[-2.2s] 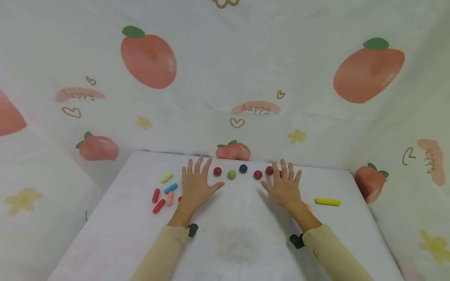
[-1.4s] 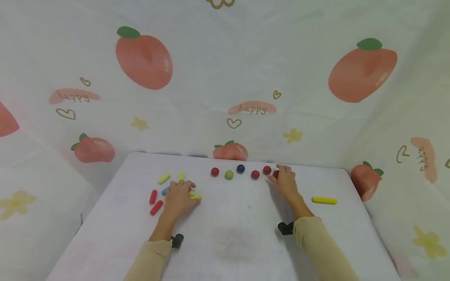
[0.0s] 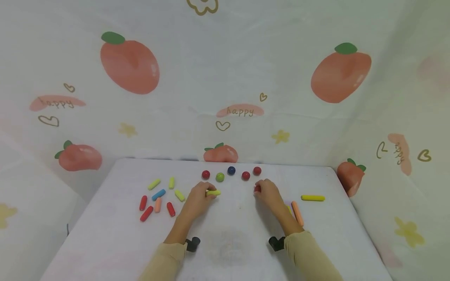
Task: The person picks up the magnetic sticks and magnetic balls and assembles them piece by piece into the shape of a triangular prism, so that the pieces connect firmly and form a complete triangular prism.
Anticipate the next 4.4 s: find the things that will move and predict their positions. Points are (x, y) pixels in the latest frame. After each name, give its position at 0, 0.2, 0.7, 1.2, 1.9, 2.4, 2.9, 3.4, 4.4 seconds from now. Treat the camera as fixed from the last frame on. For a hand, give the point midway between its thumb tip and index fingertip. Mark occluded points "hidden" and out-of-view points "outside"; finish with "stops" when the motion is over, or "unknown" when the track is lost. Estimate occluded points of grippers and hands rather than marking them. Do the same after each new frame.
red magnetic ball: (257, 189) (256, 193) (249, 204) stops
short lime magnetic stick: (214, 193) (221, 194) (232, 202) (238, 206) stops
red magnetic ball: (205, 175) (205, 175) (205, 175) (205, 175) (206, 173) (211, 184) (225, 203) stops
short lime magnetic stick: (179, 195) (179, 195) (179, 195) (179, 195) (179, 195) (179, 195) (179, 195) (179, 195) (213, 184)
left hand: (213, 195) (219, 196) (232, 204) (236, 208) (206, 174) (209, 185) (225, 205) (207, 194) (210, 184)
right hand: (254, 191) (251, 196) (245, 207) stops

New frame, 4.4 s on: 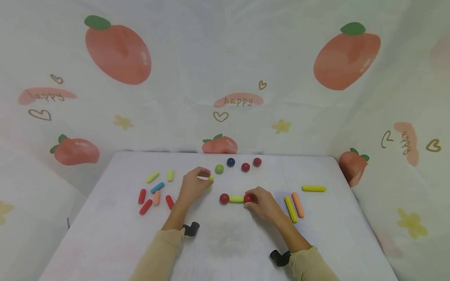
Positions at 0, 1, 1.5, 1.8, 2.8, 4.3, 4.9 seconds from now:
red magnetic ball: (248, 198) (243, 199) (240, 202) (240, 203) (237, 208) (223, 199) (223, 199)
short lime magnetic stick: (236, 199) (231, 200) (228, 202) (228, 203) (227, 201) (229, 189) (229, 188)
red magnetic ball: (224, 199) (220, 201) (216, 202) (216, 201) (217, 193) (235, 179) (235, 180)
short lime magnetic stick: (210, 178) (225, 189) (220, 191) (221, 191) (228, 189) (240, 189) (241, 189)
green magnetic ball: (219, 169) (219, 169) (219, 169) (219, 170) (238, 184) (247, 198) (247, 198)
short red magnetic stick: (169, 201) (169, 201) (169, 201) (169, 201) (169, 201) (173, 200) (216, 192)
left hand: (208, 177) (219, 195) (217, 202) (217, 202) (217, 192) (174, 201) (216, 193)
right hand: (243, 202) (238, 202) (221, 178) (216, 172) (233, 187) (243, 201) (243, 202)

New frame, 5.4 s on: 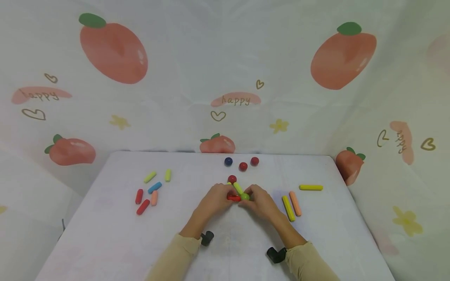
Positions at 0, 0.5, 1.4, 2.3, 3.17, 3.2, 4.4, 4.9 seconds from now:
red magnetic ball: (220, 198) (220, 198) (220, 199) (221, 199) (221, 201) (221, 201) (230, 203) (228, 202)
short lime magnetic stick: (227, 188) (227, 188) (227, 189) (227, 189) (227, 189) (227, 189) (237, 191) (235, 190)
red magnetic ball: (232, 179) (232, 179) (232, 179) (232, 179) (232, 180) (232, 180) (242, 182) (241, 181)
short lime magnetic stick: (238, 188) (238, 188) (237, 189) (238, 189) (238, 189) (238, 189) (247, 192) (246, 191)
green magnetic ball: (245, 197) (245, 197) (244, 198) (245, 198) (245, 198) (245, 198) (255, 201) (253, 200)
short red magnetic stick: (233, 198) (233, 198) (232, 200) (233, 200) (233, 199) (233, 199) (243, 201) (241, 201)
short lime magnetic stick: (168, 175) (168, 175) (168, 175) (178, 173) (220, 192) (220, 192) (231, 196) (229, 195)
left hand: (234, 201) (219, 199) (216, 197) (173, 170) (221, 195) (221, 195) (227, 161) (219, 167)
right hand: (240, 201) (239, 201) (240, 202) (240, 201) (240, 201) (241, 201) (251, 204) (249, 205)

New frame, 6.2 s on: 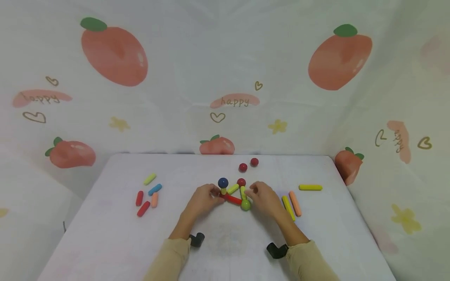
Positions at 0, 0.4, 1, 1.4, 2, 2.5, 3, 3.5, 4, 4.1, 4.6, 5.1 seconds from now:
red magnetic ball: (222, 195) (221, 190) (231, 183) (231, 183) (231, 183) (231, 182) (232, 182) (231, 182) (227, 180) stops
red magnetic ball: (241, 183) (243, 186) (245, 200) (245, 198) (245, 199) (245, 198) (244, 198) (244, 198) stops
short lime magnetic stick: (243, 193) (240, 197) (233, 201) (233, 201) (233, 201) (233, 201) (233, 200) (232, 200) stops
green magnetic ball: (245, 205) (235, 208) (222, 202) (221, 202) (221, 203) (221, 202) (221, 202) (220, 201) stops
short red magnetic stick: (233, 200) (228, 198) (227, 191) (227, 191) (227, 191) (227, 190) (227, 190) (227, 189) (223, 188) stops
short lime magnetic stick: (224, 190) (221, 185) (232, 178) (232, 178) (232, 177) (233, 177) (233, 177) (232, 176) (229, 175) stops
dark blue magnetic ball: (223, 183) (221, 176) (234, 170) (234, 169) (233, 169) (234, 169) (234, 169) (233, 168) (230, 168) stops
short blue magnetic stick: (155, 190) (155, 190) (155, 190) (158, 187) (164, 184) (191, 176) (218, 192) stops
red magnetic ball: (243, 167) (243, 167) (243, 167) (243, 167) (243, 167) (243, 167) (243, 167) (243, 167) (243, 167) (243, 167) (244, 173) (246, 185)
left hand: (220, 198) (218, 197) (221, 204) (174, 183) (161, 181) (190, 175) (218, 192) (220, 200) (217, 202) stops
right hand: (244, 193) (240, 188) (242, 203) (242, 203) (241, 203) (242, 203) (241, 203) (240, 202) (241, 176) (241, 169) (240, 176) (240, 185)

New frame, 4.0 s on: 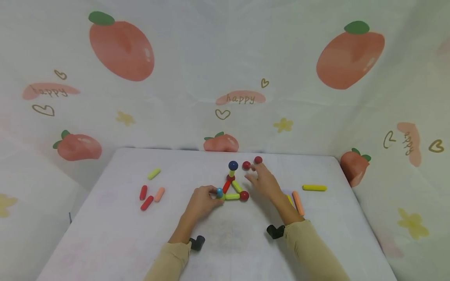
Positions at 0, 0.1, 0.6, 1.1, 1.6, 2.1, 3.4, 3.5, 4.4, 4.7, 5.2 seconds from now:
red magnetic ball: (231, 178) (230, 178) (230, 178) (230, 178) (229, 177) hidden (223, 182) (222, 182) hidden hidden hidden
short lime magnetic stick: (237, 187) (237, 187) (237, 186) (236, 186) hidden hidden (233, 182) (232, 182) (230, 178) stops
red magnetic ball: (244, 196) (244, 196) (244, 196) (244, 196) hidden hidden (244, 182) (244, 180) (233, 170) stops
short lime magnetic stick: (232, 197) (233, 196) (232, 197) (232, 197) (229, 196) hidden (240, 187) (241, 186) (240, 178) stops
green magnetic ball: (221, 197) (221, 198) (221, 197) (220, 198) (222, 198) (223, 200) (233, 202) (235, 200) (247, 188) stops
short red magnetic stick: (226, 186) (226, 186) (226, 186) (226, 186) hidden hidden (226, 191) (227, 191) (236, 188) stops
short lime magnetic stick: (232, 173) (232, 173) (232, 173) (231, 173) (231, 172) (231, 172) (222, 177) (221, 178) (225, 183) stops
dark blue magnetic ball: (233, 165) (233, 166) (233, 165) (232, 165) (233, 165) (233, 165) (222, 168) (221, 169) (224, 175) stops
short blue magnetic stick: (219, 192) (219, 192) (219, 191) (219, 192) (220, 192) (220, 196) (234, 199) (235, 199) (248, 183) stops
red magnetic ball: (246, 165) (246, 165) (247, 171) (249, 183) (229, 185) (219, 187) (235, 192) (237, 192) (251, 175) stops
left hand: (219, 199) (219, 199) (219, 199) (219, 199) (218, 198) (218, 198) (221, 182) (220, 184) (224, 191) stops
right hand: (245, 174) (244, 168) (244, 175) (243, 183) (225, 187) (216, 188) (231, 204) (233, 201) (260, 182) (277, 188) (287, 200)

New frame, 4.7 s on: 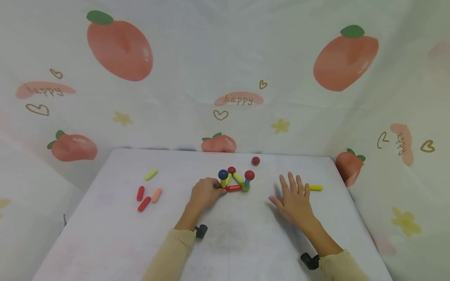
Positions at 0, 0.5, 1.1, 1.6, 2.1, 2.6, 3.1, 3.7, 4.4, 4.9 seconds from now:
long yellow magnetic stick: hidden (286, 202) (267, 193) (242, 161) (237, 170) (235, 176) (235, 178) stops
left hand: (221, 191) (222, 192) (222, 191) (222, 191) (222, 191) (222, 191) (222, 191) (223, 191) (223, 188) (180, 176)
right hand: (274, 188) (285, 200) (265, 195) (238, 163) (233, 175) (233, 181) (231, 182) (234, 177) (244, 186) (244, 187)

